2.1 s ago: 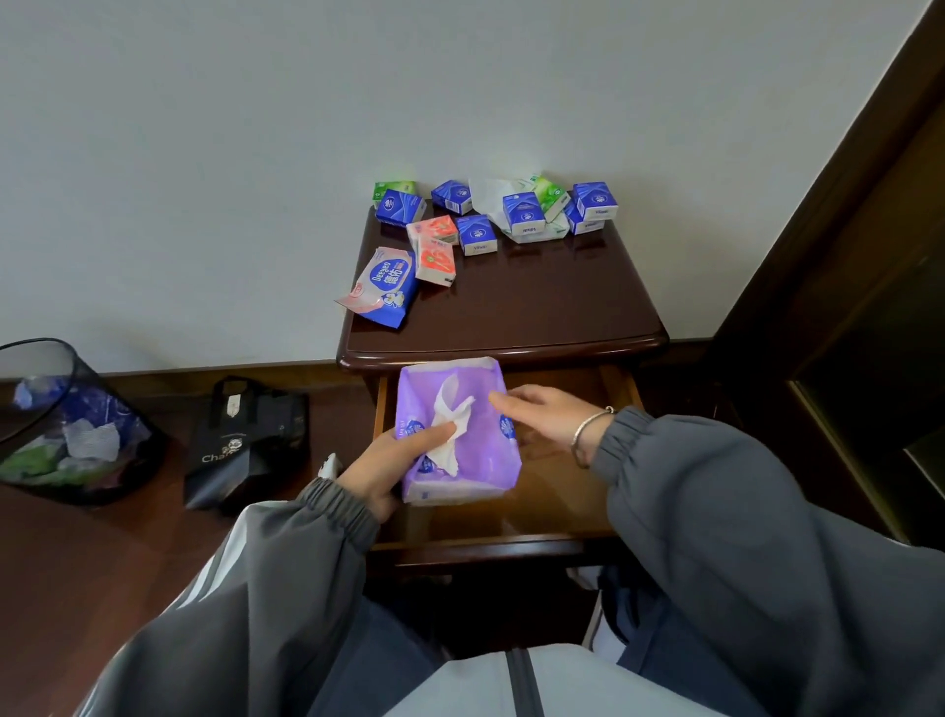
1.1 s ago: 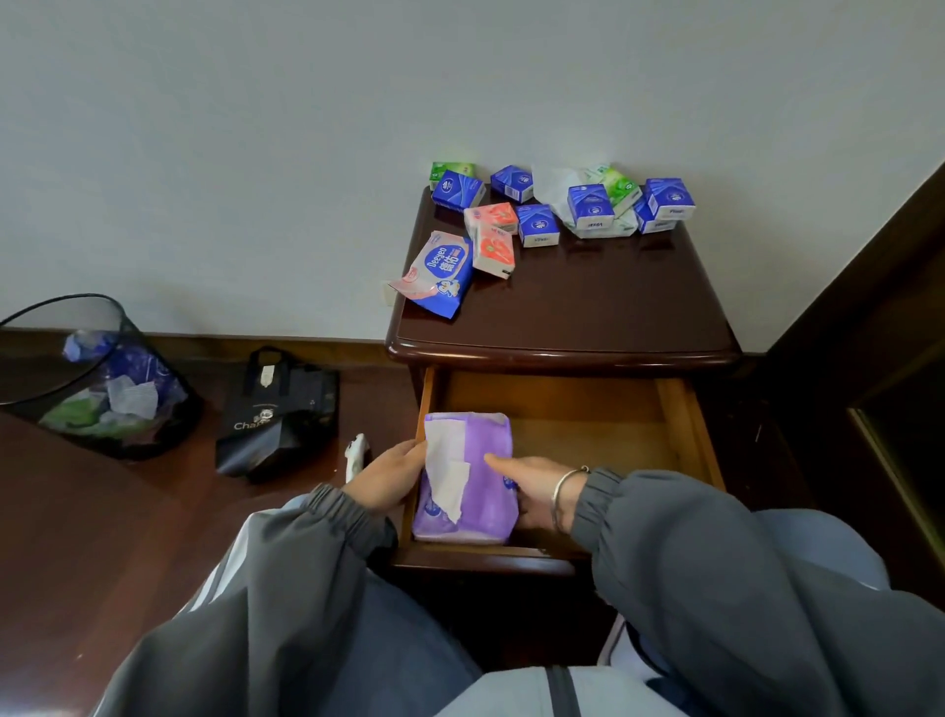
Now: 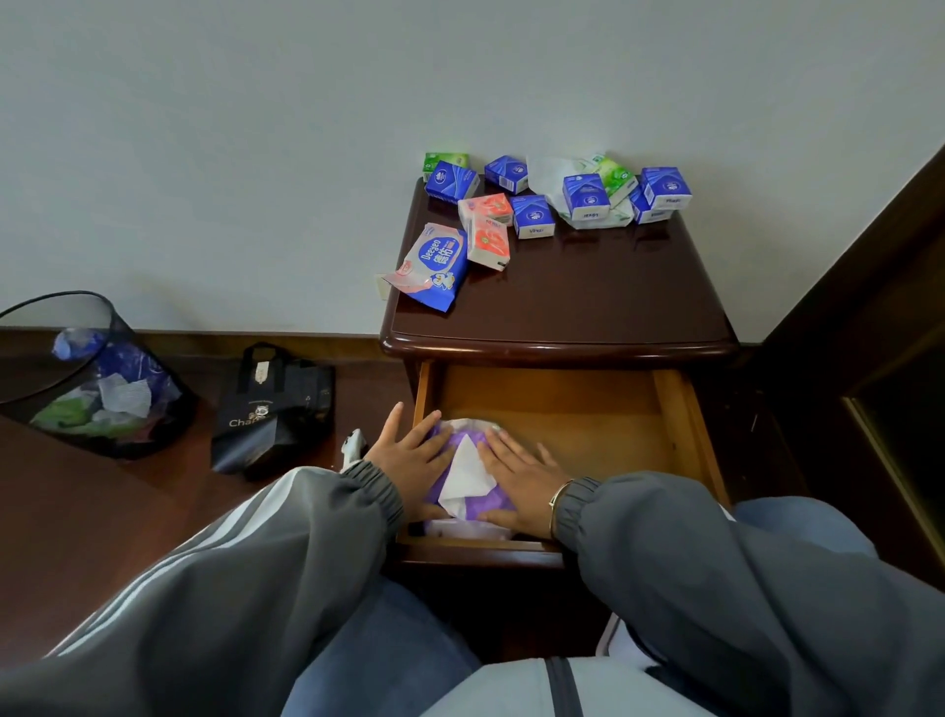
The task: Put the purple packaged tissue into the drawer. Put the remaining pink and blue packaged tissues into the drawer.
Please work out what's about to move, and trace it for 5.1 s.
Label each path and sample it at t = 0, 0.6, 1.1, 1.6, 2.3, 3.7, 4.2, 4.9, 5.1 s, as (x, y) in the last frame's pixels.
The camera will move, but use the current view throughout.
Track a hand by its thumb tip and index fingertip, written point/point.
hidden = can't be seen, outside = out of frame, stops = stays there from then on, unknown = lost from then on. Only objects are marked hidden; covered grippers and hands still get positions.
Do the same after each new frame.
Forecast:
pink pocket tissue pack: (489, 244) (489, 244) (489, 244) (491, 248) (562, 278) (541, 254) (541, 257) (545, 259) (544, 271)
pink pocket tissue pack: (486, 208) (486, 208) (486, 208) (486, 208) (496, 216) (545, 284) (545, 287) hidden hidden
pair of blue pocket tissue packs: (660, 194) (660, 194) (660, 194) (660, 194) (660, 194) (653, 191) (661, 187) (668, 238) (680, 250)
left hand: (453, 504)/(456, 438) (426, 411)/(450, 382) (437, 252)/(412, 234) (435, 233)/(428, 227) (507, 232)/(472, 211) (552, 241)/(560, 247) (552, 241)/(559, 247) (558, 243)/(553, 241) (558, 257)/(553, 256)
right hand: (477, 511)/(477, 440) (553, 385)/(547, 370) (545, 260)/(544, 242) (480, 280)/(483, 234) (555, 300)/(554, 269) (649, 200)/(660, 174) (660, 183)/(679, 164) (659, 259)/(681, 223) (664, 275)/(688, 234)

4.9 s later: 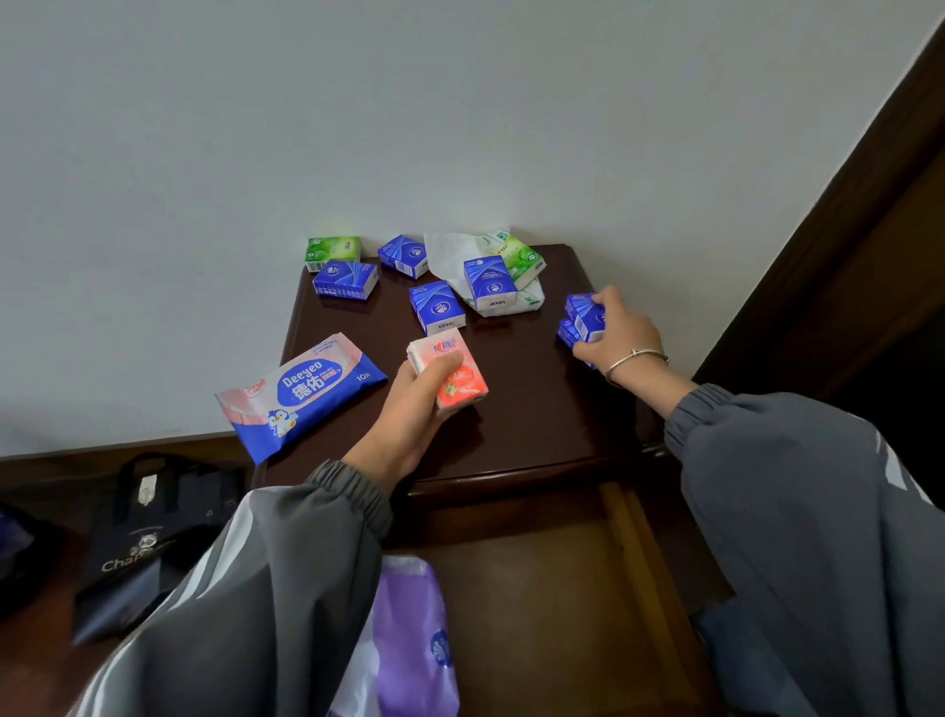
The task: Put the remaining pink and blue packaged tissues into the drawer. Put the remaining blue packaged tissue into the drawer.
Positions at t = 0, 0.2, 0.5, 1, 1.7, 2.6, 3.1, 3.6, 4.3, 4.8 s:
pink pocket tissue pack: (449, 370) (448, 387) (386, 486) (385, 596) (378, 593) (442, 574) (520, 561) (465, 569) (463, 575) (464, 581)
pink pocket tissue pack: hidden hidden hidden hidden hidden hidden (547, 561) (491, 575) hidden hidden
pair of blue pocket tissue packs: (583, 325) (596, 350) (563, 547) (493, 601) (502, 672) (478, 689) stops
left hand: (460, 353)/(457, 345) (461, 374)/(458, 365) (402, 477)/(413, 461) (399, 588)/(406, 578) (393, 588)/(401, 577) (450, 582)/(456, 552) (443, 669)/(445, 583) (421, 680)/(425, 584) (425, 675)/(426, 569) (385, 528)/(391, 463)
right hand: (577, 346)/(595, 305) (584, 376)/(603, 326) (550, 577)/(556, 501) (485, 645)/(495, 552) (500, 678)/(506, 607) (455, 585)/(457, 568) (525, 575)/(535, 565) (463, 582)/(484, 575) (465, 604)/(472, 591) (521, 463)/(508, 450)

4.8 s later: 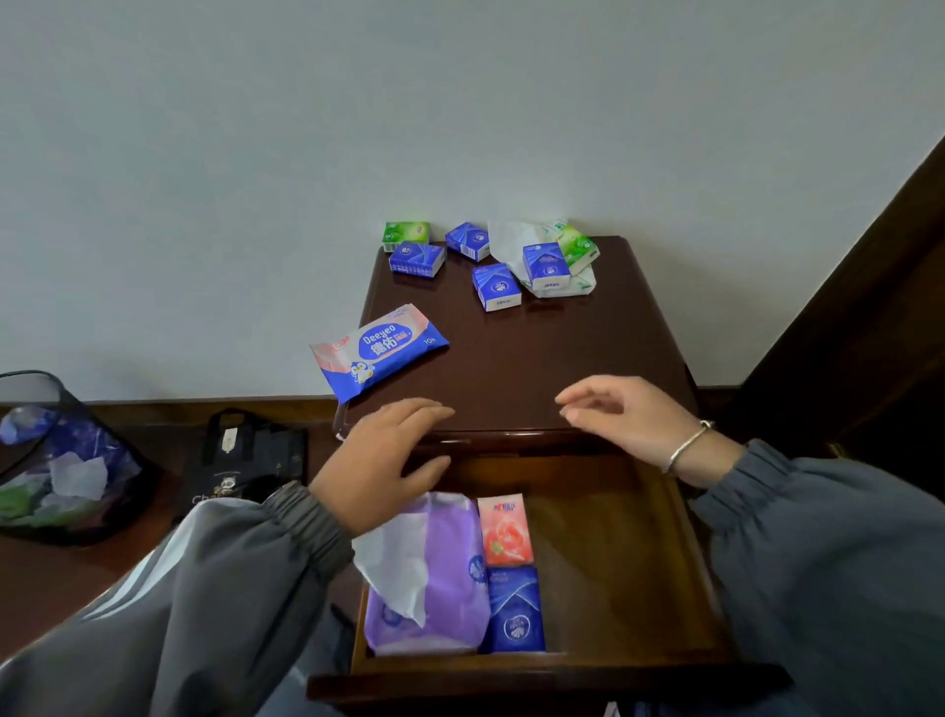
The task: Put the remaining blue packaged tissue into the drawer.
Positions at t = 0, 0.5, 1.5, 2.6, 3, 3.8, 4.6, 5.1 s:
blue pocket tissue pack: (416, 260) (416, 260) (429, 264) (521, 288) (451, 250) (368, 260) (397, 291) (458, 468)
blue pocket tissue pack: (496, 287) (496, 287) (496, 287) (526, 307) (458, 270) (374, 285) (415, 319) hidden
blue pocket tissue pack: (546, 266) (546, 266) (534, 283) (613, 267) (539, 224) (463, 222) (554, 274) (589, 551)
blue pocket tissue pack: (468, 241) (468, 241) (468, 241) (468, 241) (468, 241) (463, 246) (534, 290) (587, 578)
left hand: (447, 456)/(454, 406) (423, 278)/(405, 248) (438, 282)/(405, 264) (538, 309)/(492, 282) (477, 274)/(428, 251) (391, 277)/(350, 250) (429, 322)/(404, 278) (478, 511)/(472, 459)
right hand: (565, 415)/(555, 404) (495, 303)/(524, 252) (502, 324)/(513, 282) (634, 284)/(611, 248) (563, 239)/(539, 212) (451, 244)/(479, 213) (525, 286)/(544, 264) (575, 578)/(594, 538)

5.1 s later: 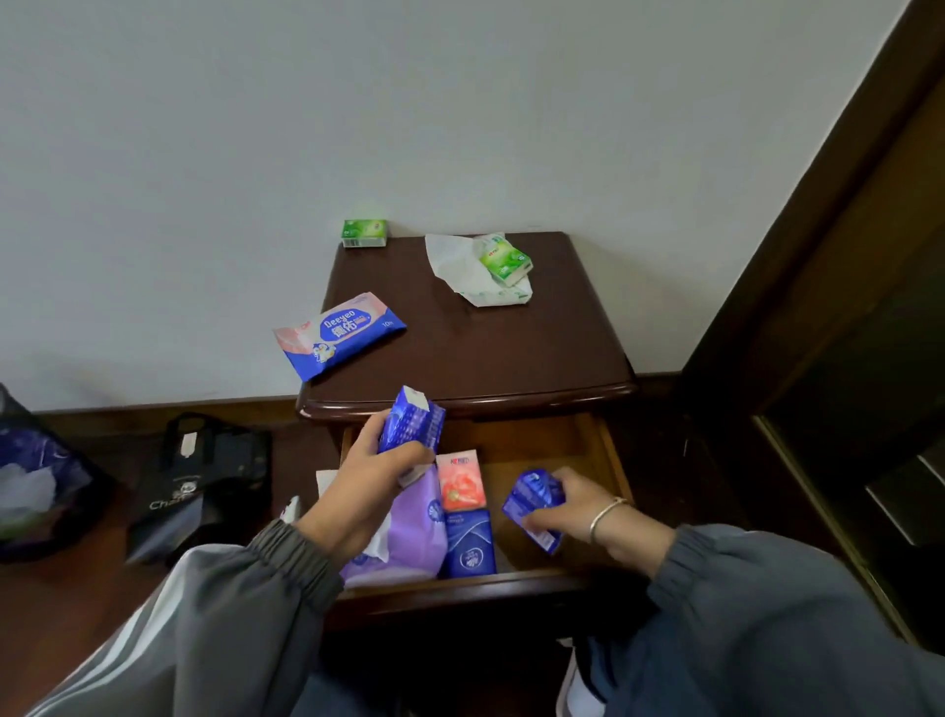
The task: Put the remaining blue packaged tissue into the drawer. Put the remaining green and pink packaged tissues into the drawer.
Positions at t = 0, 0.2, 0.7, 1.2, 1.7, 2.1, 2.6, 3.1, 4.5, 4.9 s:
blue pocket tissue pack: (412, 423) (418, 432) (422, 445) (429, 452) (474, 447) (478, 446) (489, 445) (518, 461) (501, 482) (503, 482)
blue pocket tissue pack: (534, 500) (526, 509) (522, 537) (511, 542) stops
left hand: (431, 459)/(426, 418) (439, 469)/(429, 430) (440, 472)/(430, 436) (453, 474)/(438, 439) (496, 471)/(483, 418) (489, 445)/(473, 434) (512, 453)/(467, 455) (478, 527)/(456, 458) (480, 492)/(462, 441) (432, 381)/(440, 362)
right hand: (523, 525)/(541, 492) (513, 544)/(534, 515) (518, 516)/(538, 537) (518, 509)/(535, 536) (486, 438)/(474, 448) (489, 457)/(477, 451) (497, 434)/(489, 438) (517, 447)/(525, 439) (511, 489)/(515, 486) (531, 360)/(522, 356)

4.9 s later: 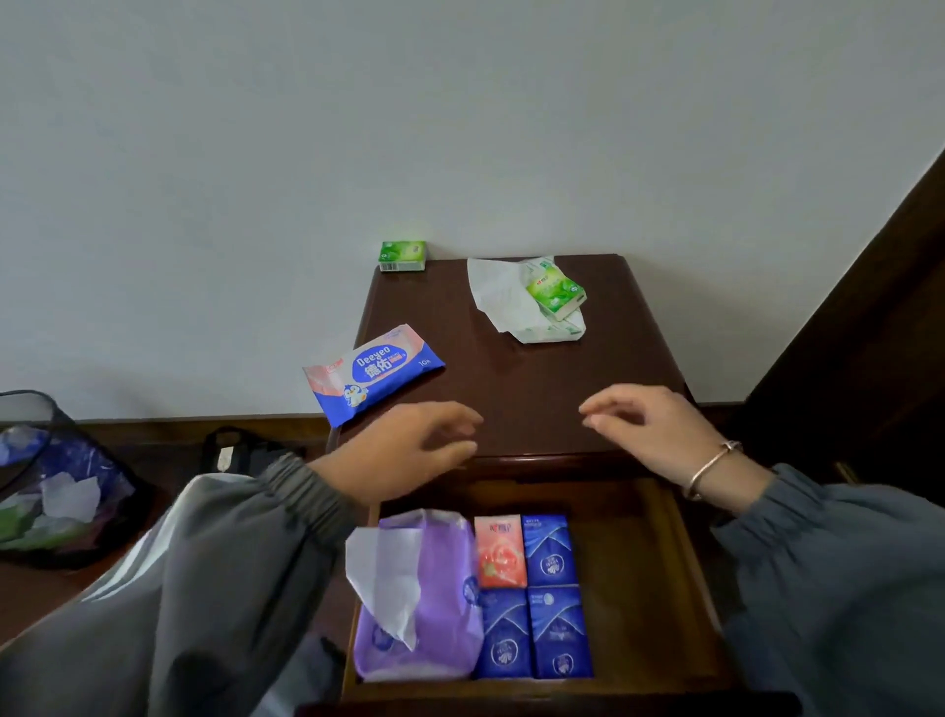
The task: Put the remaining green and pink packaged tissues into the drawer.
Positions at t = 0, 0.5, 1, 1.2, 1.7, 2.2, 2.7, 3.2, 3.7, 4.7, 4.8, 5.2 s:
green pocket tissue pack: (402, 256) (402, 256) (410, 258) (417, 274) (455, 306) (528, 403) (529, 464) (459, 486) hidden hidden hidden hidden
green pocket tissue pack: (555, 291) (555, 291) (542, 301) (548, 305) (604, 362) (585, 384) (556, 433) (449, 439) (271, 423) (412, 485) (472, 519) (502, 565)
blue and pink wet wipes pack: (374, 373) (374, 373) (374, 373) (374, 373) (374, 373) (374, 373) (374, 373) (374, 373) (375, 373) (634, 469) (679, 541) (644, 573)
white and green soft tissue pack: (527, 302) (527, 302) (527, 302) (522, 306) (572, 366) (586, 367) stops
left hand: (474, 444)/(483, 418) (405, 278)/(395, 247) (425, 273)/(414, 250) (427, 283)/(412, 264) (478, 306)/(440, 309) (526, 399)/(552, 398) (529, 403)/(566, 419) (466, 428)/(478, 430) (275, 407)/(287, 408) (425, 478)/(433, 474) (488, 513)/(481, 503) (524, 561)/(518, 550)
right hand: (590, 420)/(578, 413) (514, 297)/(532, 269) (532, 307)/(537, 276) (539, 311)/(540, 287) (603, 376)/(594, 344) (568, 398)/(594, 352) (536, 452)/(556, 387) (529, 446)/(515, 406) (385, 342)/(401, 331) (656, 475)/(684, 482) (711, 552)/(743, 564) (664, 583)/(699, 606)

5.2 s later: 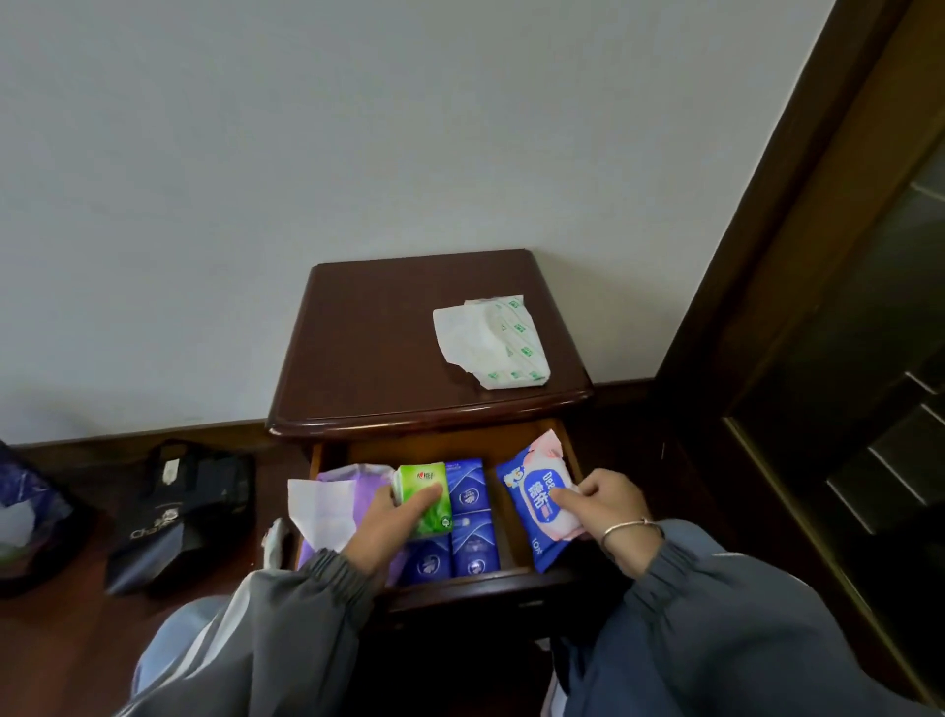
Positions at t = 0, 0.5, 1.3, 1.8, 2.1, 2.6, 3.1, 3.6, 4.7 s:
green pocket tissue pack: (424, 498) (413, 502) (410, 504) (456, 494) (540, 501) (556, 523) (525, 537) stops
blue and pink wet wipes pack: (543, 497) (529, 514) (525, 518) (557, 487) (592, 474) (594, 465) (599, 470) (600, 472) (508, 458)
left hand: (439, 490)/(437, 485) (427, 492)/(426, 494) (426, 491)/(423, 494) (470, 488)/(461, 487) (554, 497)/(519, 472) (552, 521)/(548, 483) (538, 529)/(524, 503) (502, 481)/(492, 468) (505, 444)/(505, 435)
right hand: (550, 493)/(574, 504) (526, 534)/(527, 503) (513, 547)/(536, 483) (559, 500)/(560, 435) (595, 487)/(606, 426) (596, 476)/(613, 421) (599, 478)/(617, 423) (599, 482)/(615, 426) (516, 467)/(523, 413)

